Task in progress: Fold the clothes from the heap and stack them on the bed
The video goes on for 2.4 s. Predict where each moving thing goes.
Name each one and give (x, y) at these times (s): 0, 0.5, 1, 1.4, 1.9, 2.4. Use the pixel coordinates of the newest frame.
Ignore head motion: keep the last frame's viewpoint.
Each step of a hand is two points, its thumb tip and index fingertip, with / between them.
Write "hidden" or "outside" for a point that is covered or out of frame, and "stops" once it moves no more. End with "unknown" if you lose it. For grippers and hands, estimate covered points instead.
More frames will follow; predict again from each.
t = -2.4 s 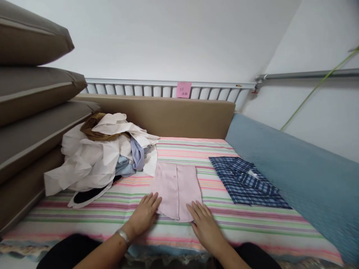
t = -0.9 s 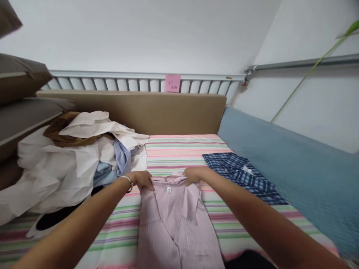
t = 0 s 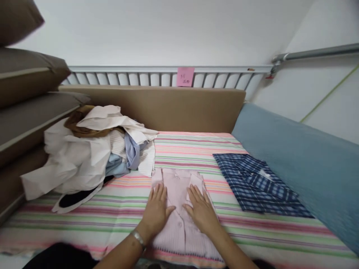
pink collared shirt: (179, 213) (180, 214) (181, 210) (184, 190) (300, 190) (254, 180)
left hand: (173, 206)/(167, 187) (150, 194)/(146, 187) (163, 181)/(160, 182) (169, 176)/(165, 174) (249, 172)/(233, 161) (232, 161)/(228, 158)
right hand: (184, 205)/(186, 188) (208, 201)/(206, 193) (195, 182)/(193, 181) (198, 184)/(196, 180) (322, 179)/(303, 170) (263, 164)/(261, 162)

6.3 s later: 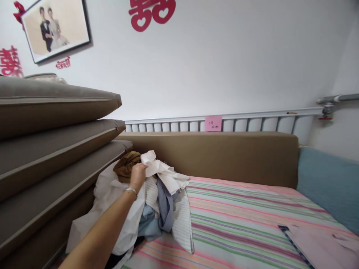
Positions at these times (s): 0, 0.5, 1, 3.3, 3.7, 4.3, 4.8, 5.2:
white long-sleeved shirt: (159, 169) (214, 264) outside outside outside outside outside outside
left hand: (146, 169)/(150, 169) outside outside outside unknown

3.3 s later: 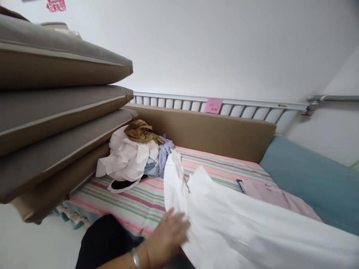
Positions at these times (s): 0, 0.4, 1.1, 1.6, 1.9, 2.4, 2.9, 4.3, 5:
white long-sleeved shirt: (236, 224) (208, 212) (178, 198) (180, 205) (183, 201) (181, 204) (186, 206) (187, 208) (192, 201)

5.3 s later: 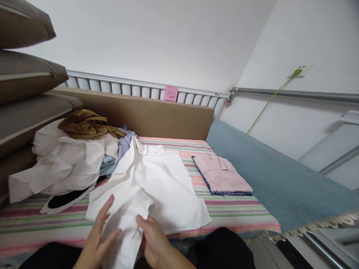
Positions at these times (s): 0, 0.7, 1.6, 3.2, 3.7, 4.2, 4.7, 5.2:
white long-sleeved shirt: (151, 191) (152, 198) (152, 193) (155, 180) (155, 183) (157, 190) stops
left hand: (120, 226)/(116, 202) (104, 210)/(103, 202) outside (96, 217)/(98, 206) (87, 217)/(86, 220) (103, 220)/(106, 205) (106, 197)/(109, 189) (105, 207)/(109, 203)
right hand: (137, 218)/(131, 213) (190, 180)/(190, 183) (193, 207)/(192, 199) (201, 193)/(200, 187) unknown

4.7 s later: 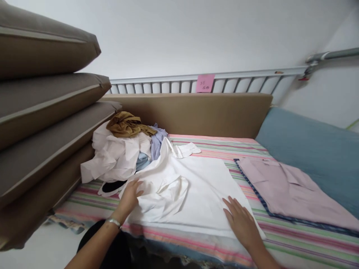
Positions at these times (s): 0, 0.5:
left hand: (142, 191)/(143, 183) (141, 201)/(144, 196)

